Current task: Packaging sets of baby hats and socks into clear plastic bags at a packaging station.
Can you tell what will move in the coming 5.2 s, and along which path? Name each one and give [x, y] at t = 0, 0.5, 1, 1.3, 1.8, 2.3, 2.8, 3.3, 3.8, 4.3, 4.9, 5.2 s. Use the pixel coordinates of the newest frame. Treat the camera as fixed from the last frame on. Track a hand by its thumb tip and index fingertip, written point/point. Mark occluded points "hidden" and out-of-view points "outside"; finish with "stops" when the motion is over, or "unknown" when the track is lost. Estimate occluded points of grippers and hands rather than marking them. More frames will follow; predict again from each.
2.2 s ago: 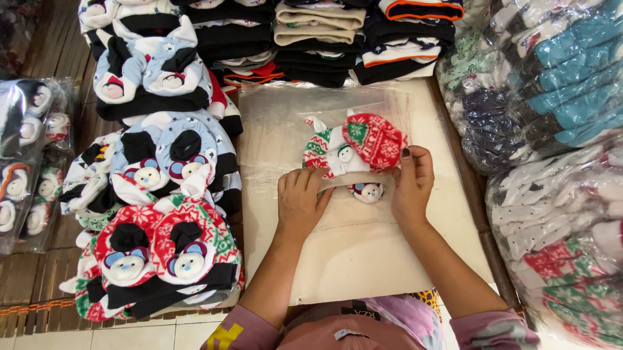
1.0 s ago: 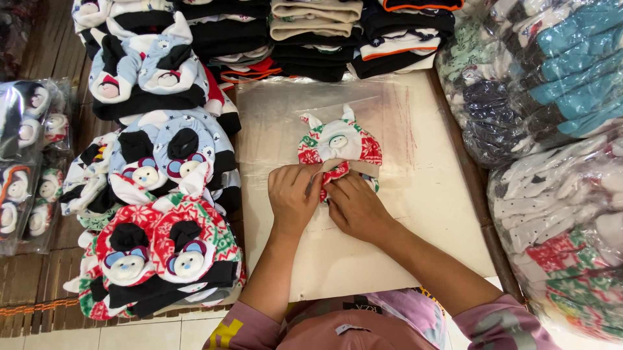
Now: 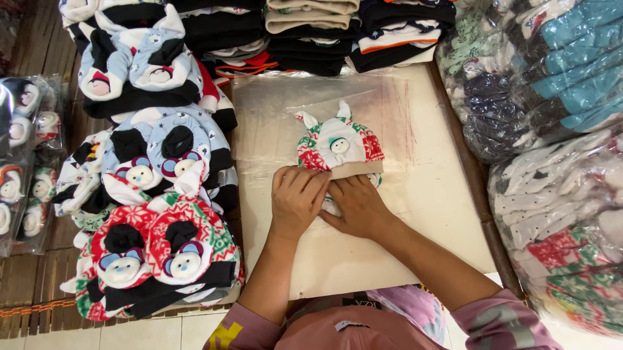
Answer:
patterned baby sock with blue-eared face: [375, 180] [375, 180] [375, 180] [375, 180] [375, 180] [375, 180] [375, 180] [360, 183] hidden hidden [357, 184] [361, 185]
left hand: [329, 178]/[329, 175] [315, 182]/[317, 169] [313, 177]/[316, 170] [311, 222]/[314, 198] [343, 211]/[349, 190] [292, 178]/[299, 168] [324, 181]/[337, 165] [299, 211]/[314, 192] [320, 194]/[327, 178] [305, 193]/[306, 175] [313, 195]/[309, 179] [322, 198]/[313, 180]
right hand: [318, 211]/[325, 185] [344, 192]/[344, 183] [381, 155]/[378, 150] [382, 156]/[380, 147] [383, 150]/[379, 146] [378, 152]/[376, 149] [376, 159]/[373, 153] [350, 188]/[349, 169] [350, 185]/[344, 172] [340, 198]/[340, 188] [345, 190]/[346, 173] [374, 182]/[376, 144]

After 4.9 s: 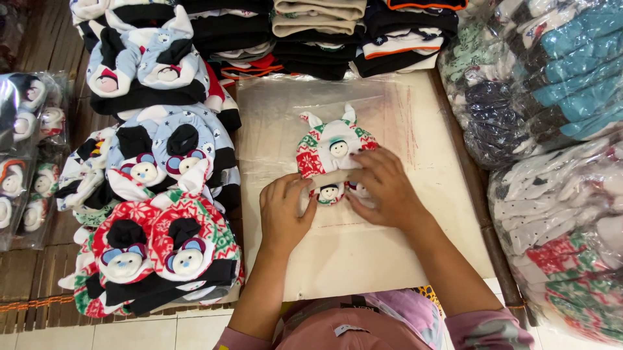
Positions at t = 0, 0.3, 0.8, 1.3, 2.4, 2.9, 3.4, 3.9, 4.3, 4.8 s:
red patterned baby sock with green-capped snowman face: [329, 193] [328, 194] [330, 193] [332, 194] [332, 196] [333, 196] [333, 196] [333, 196] [340, 201] [336, 202]
left hand: [315, 198]/[310, 182] [322, 201]/[315, 183] [323, 200]/[318, 181] [324, 201]/[319, 182] [321, 200]/[321, 186] [322, 199]/[320, 187] [313, 197]/[315, 186] [308, 192]/[294, 182] [317, 197]/[304, 185] [319, 196]/[326, 178]
right hand: [346, 194]/[348, 177] [374, 186]/[377, 149] [348, 194]/[349, 159] [392, 185]/[393, 181] [352, 183]/[355, 155] [354, 180]/[357, 179] [401, 167]/[397, 158] [367, 164]/[390, 165] [360, 176]/[376, 152] [336, 176]/[339, 169]

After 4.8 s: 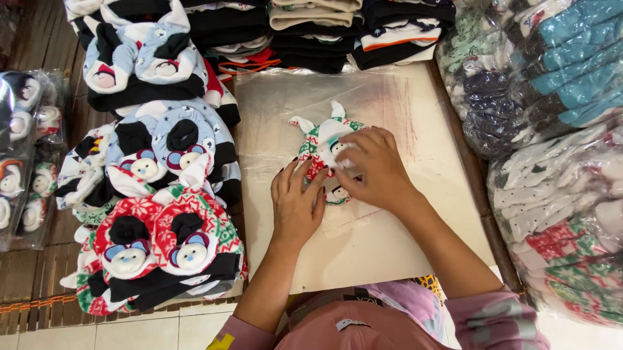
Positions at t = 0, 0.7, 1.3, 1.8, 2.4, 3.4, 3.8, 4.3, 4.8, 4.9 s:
red, green and white baby hat with ears: [333, 145] [327, 148] [339, 149] [352, 141] [419, 134] [420, 135] [413, 137] [367, 227] [374, 247] [378, 235]
red patterned baby sock with green-capped snowman face: [337, 193] [337, 192] [339, 193] [363, 188] [420, 180] [419, 182] [414, 186] hidden hidden hidden
left hand: [320, 188]/[327, 170] [316, 186]/[312, 163] [321, 182]/[306, 179] [347, 171]/[331, 171] [362, 226]/[356, 191] [331, 192]/[329, 183] [303, 183]/[305, 177] [318, 192]/[318, 183] [319, 193]/[320, 191] [319, 194]/[320, 192]
right hand: [336, 167]/[339, 161] [320, 118]/[334, 97] [353, 158]/[380, 144] [348, 201]/[353, 157] [427, 153]/[431, 145] [431, 152]/[430, 145] [423, 158]/[425, 148] [403, 245]/[391, 223] [411, 257]/[395, 243] [412, 248]/[398, 233]

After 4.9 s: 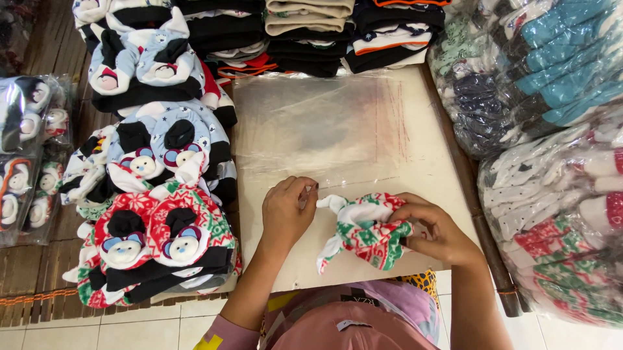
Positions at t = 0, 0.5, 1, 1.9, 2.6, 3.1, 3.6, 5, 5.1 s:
red, green and white baby hat with ears: [369, 229] [383, 194] [361, 204] [361, 184] [357, 180] [373, 173] [335, 183] stops
red patterned baby sock with green-capped snowman face: hidden [409, 230] [392, 239] [373, 230] [367, 230] [379, 222] [339, 226] [331, 221] [334, 223]
clear plastic bag: [319, 140] [320, 140] [323, 142] [324, 134] [348, 142] [359, 149] [329, 169] [339, 180] [338, 182]
left hand: [313, 190]/[314, 188] [319, 193]/[321, 190] [325, 187]/[331, 181] [362, 218]/[376, 207] [361, 218]/[353, 182] [359, 230]/[356, 193] [305, 220]/[295, 193] [307, 198]/[305, 179] [306, 196]/[307, 179]
right hand: [403, 243]/[389, 228] [407, 213]/[404, 199] [380, 222]/[379, 206] [382, 208]/[376, 194] [386, 205]/[378, 185] [398, 192]/[390, 176] [340, 222]/[346, 189] [340, 226]/[336, 205] [343, 227]/[336, 209]

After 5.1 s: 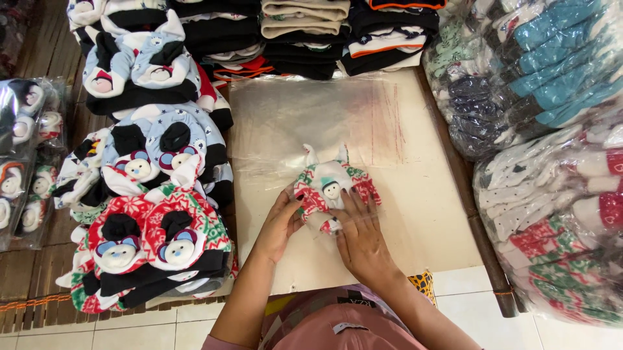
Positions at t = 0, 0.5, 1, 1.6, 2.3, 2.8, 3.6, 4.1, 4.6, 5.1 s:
red, green and white baby hat with ears: [334, 189] [328, 186] [330, 186] [325, 185] [318, 176] [316, 167] [316, 163] [314, 164] [308, 158] [307, 138]
red patterned baby sock with green-capped snowman face: [329, 226] [323, 230] [327, 227] [320, 231] [308, 221] [306, 208] [307, 202] [306, 205] [298, 199] [295, 179]
patterned baby sock with blue-eared face: hidden hidden [358, 224] [352, 227] [343, 211] [339, 202] [344, 195] [342, 196] [340, 189] [337, 171]
clear plastic bag: [333, 185] [330, 190] [332, 196] [327, 196] [320, 187] [319, 178] [320, 176] [317, 175] [314, 169] [313, 158]
left hand: [301, 199]/[302, 182] [290, 196]/[271, 172] [325, 240]/[320, 210] [313, 236]/[315, 209] [291, 227]/[290, 206] [298, 219]/[294, 197] [342, 232]/[325, 212] [328, 233]/[319, 236] [323, 239]/[325, 244] [321, 238]/[324, 246]
right hand: [338, 230]/[331, 212] [331, 236]/[326, 205] [370, 237]/[380, 204] [350, 240]/[351, 204] [359, 220]/[358, 206] [346, 208]/[345, 193] [347, 233]/[350, 227] [318, 258]/[319, 217] [316, 228]/[308, 198] [310, 199]/[304, 173]

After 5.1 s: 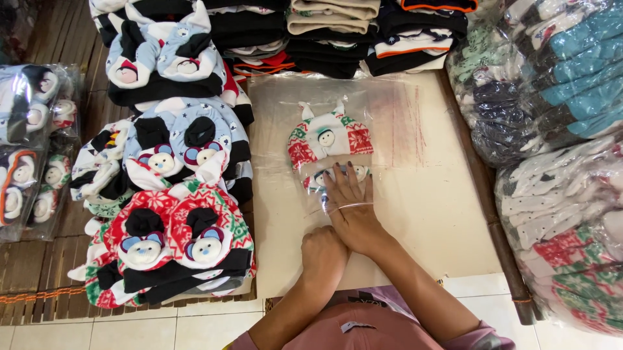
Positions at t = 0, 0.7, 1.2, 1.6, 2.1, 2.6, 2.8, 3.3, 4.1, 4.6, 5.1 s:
red, green and white baby hat with ears: [328, 138] [325, 127] [327, 129] [327, 131] [340, 146] [340, 146] [340, 146] [340, 146] [341, 148] [347, 137] [348, 142]
red patterned baby sock with green-capped snowman face: [319, 180] [314, 165] [320, 169] [321, 170] [344, 189] [344, 189] [344, 189] [344, 189] [338, 190] [347, 171] [348, 184]
patterned baby sock with blue-eared face: [357, 173] [349, 161] [351, 163] [351, 164] [367, 182] [367, 182] [367, 182] [367, 182] [365, 184] [374, 164] [374, 179]
clear plastic bag: [331, 158] [329, 152] [331, 156] [332, 155] [342, 170] [342, 170] [342, 170] [342, 170] [344, 170] [349, 152] [349, 155]
left hand: [334, 240]/[336, 247] [344, 243]/[331, 240] [291, 191]/[289, 195] [295, 200]/[300, 207] [310, 199]/[304, 177] [340, 172]/[328, 143] [341, 171]/[328, 143] [305, 193]/[291, 171] [296, 210]/[298, 206] [298, 187]/[298, 182] [305, 198]/[302, 190]
right hand: [330, 200]/[324, 173] [343, 235]/[330, 203] [390, 174]/[390, 159] [386, 180]/[385, 156] [398, 187]/[398, 162] [345, 163]/[348, 134] [345, 164]/[348, 135] [394, 169]/[400, 146] [398, 198]/[395, 197] [412, 174]/[409, 170] [406, 187]/[405, 184]

